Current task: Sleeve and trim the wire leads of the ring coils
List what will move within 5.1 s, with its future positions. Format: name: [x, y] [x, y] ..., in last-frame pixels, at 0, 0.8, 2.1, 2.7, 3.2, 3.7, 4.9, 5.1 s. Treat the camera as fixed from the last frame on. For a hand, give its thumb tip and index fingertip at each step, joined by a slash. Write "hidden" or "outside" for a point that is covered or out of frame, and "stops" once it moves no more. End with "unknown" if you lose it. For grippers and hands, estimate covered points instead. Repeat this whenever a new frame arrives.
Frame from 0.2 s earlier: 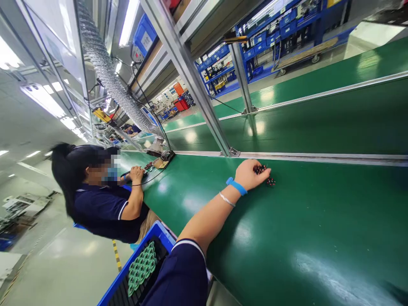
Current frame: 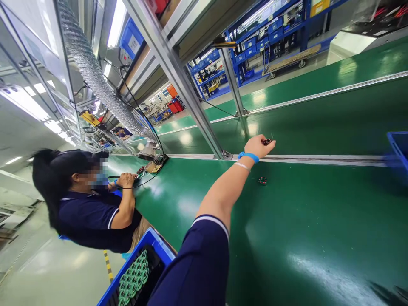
bunch of ring coils: [267, 142] [231, 149] stops
red-wound ring coil: hidden hidden [362, 231] [337, 230] [327, 244] [315, 260] [328, 284] [329, 286]
left hand: [271, 140]/[265, 145] [341, 282]/[329, 229] [335, 262]/[330, 225] [335, 241]/[333, 201] unknown

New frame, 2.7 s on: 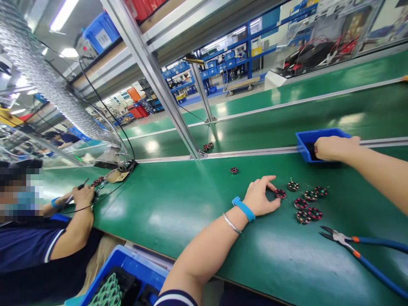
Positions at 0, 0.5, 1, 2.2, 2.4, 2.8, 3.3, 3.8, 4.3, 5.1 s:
red-wound ring coil: [280, 195] [276, 203] [270, 214] [278, 226] [279, 227] [279, 227] [279, 228] [280, 228] [280, 229] [270, 199]

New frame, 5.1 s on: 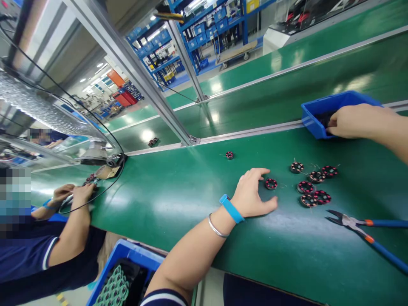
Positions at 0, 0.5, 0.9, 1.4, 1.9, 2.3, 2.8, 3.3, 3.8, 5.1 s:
red-wound ring coil: [271, 184] [270, 184] [264, 179] [262, 170] [262, 170] [262, 170] [262, 170] [262, 170] [262, 170] [255, 170]
copper-wound ring coil: [297, 167] [297, 167] [297, 167] [293, 167] [291, 203] [294, 203] [294, 203] [295, 203] [295, 203] [262, 163]
left hand: [278, 199]/[271, 175] [278, 191]/[269, 173] [280, 180]/[273, 164] [297, 175]/[289, 145] [295, 215]/[285, 180] [297, 214]/[293, 182] [296, 214]/[294, 182] [296, 215]/[295, 182] [294, 216]/[294, 179] [256, 175]/[255, 167]

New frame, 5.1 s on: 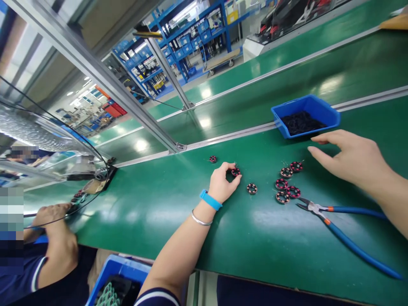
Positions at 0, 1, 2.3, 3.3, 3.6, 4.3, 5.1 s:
red-wound ring coil: [235, 172] [235, 160] stops
copper-wound ring coil: [282, 197] hidden [250, 204] [247, 201] [245, 200] [249, 205] [249, 204]
left hand: [238, 176]/[237, 168] [279, 207]/[278, 207] [266, 211]/[255, 204] [270, 206]/[255, 203] [269, 208]/[256, 204] [275, 213]/[259, 210] [277, 214]/[259, 208]
right hand: [311, 146]/[311, 141] [292, 122]/[298, 115] [262, 198]/[267, 194] [257, 195]/[258, 194] [256, 197]/[258, 202] [265, 199]/[259, 207] [265, 196]/[260, 204]

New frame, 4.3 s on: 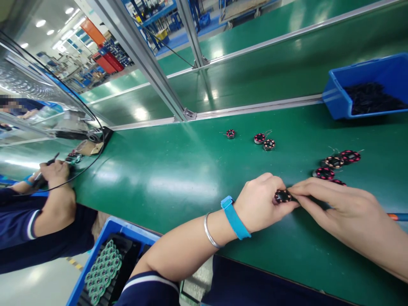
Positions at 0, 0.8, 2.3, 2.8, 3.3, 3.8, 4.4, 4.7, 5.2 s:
copper-wound ring coil: [284, 196] [283, 196] hidden hidden hidden hidden hidden hidden [265, 189]
red-wound ring coil: [324, 173] [324, 173] [297, 187] [289, 185] [290, 185] [291, 185] [299, 185] [298, 184] [283, 182]
red-wound ring coil: [338, 183] [338, 183] [338, 183] [338, 183] [338, 183] [338, 183] [335, 188] [334, 190] [332, 194]
left hand: [303, 206]/[283, 200] [307, 208]/[283, 198] [297, 191]/[295, 191] [293, 191]/[289, 184] [297, 190]/[290, 184] [301, 192]/[294, 185] [311, 192]/[301, 185] [302, 190]/[294, 183] [325, 203]/[329, 201]
right hand: [300, 190]/[290, 199] [302, 188]/[292, 195] [340, 162]/[341, 156] [309, 180]/[307, 183] [309, 178]/[306, 180] [309, 182]/[298, 174] [314, 177]/[307, 182] [315, 181]/[303, 187] [349, 150]/[352, 149]

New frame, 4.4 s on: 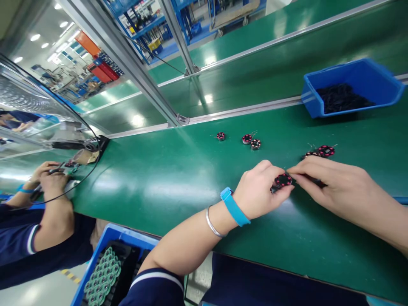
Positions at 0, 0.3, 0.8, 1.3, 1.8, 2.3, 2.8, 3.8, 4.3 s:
red-wound ring coil: [282, 180] [282, 179] [269, 179] [260, 178] hidden hidden hidden hidden hidden
red-wound ring coil: [318, 183] [316, 185] [314, 187] [281, 182] [279, 182] [280, 184] [280, 184] [268, 178] hidden
left hand: [294, 187]/[286, 180] [287, 185]/[280, 179] [308, 195]/[313, 194] [285, 199]/[280, 161] [286, 190]/[282, 183] [286, 190]/[281, 184] [286, 191]/[281, 184] [272, 185]/[276, 166] [298, 165]/[310, 162]
right hand: [294, 172]/[289, 177] [294, 176]/[285, 182] [321, 146]/[326, 145] [294, 172]/[292, 172] [289, 173]/[288, 172] [288, 175]/[288, 174] [292, 176]/[283, 173] [285, 175]/[288, 179] [344, 137]/[343, 145]

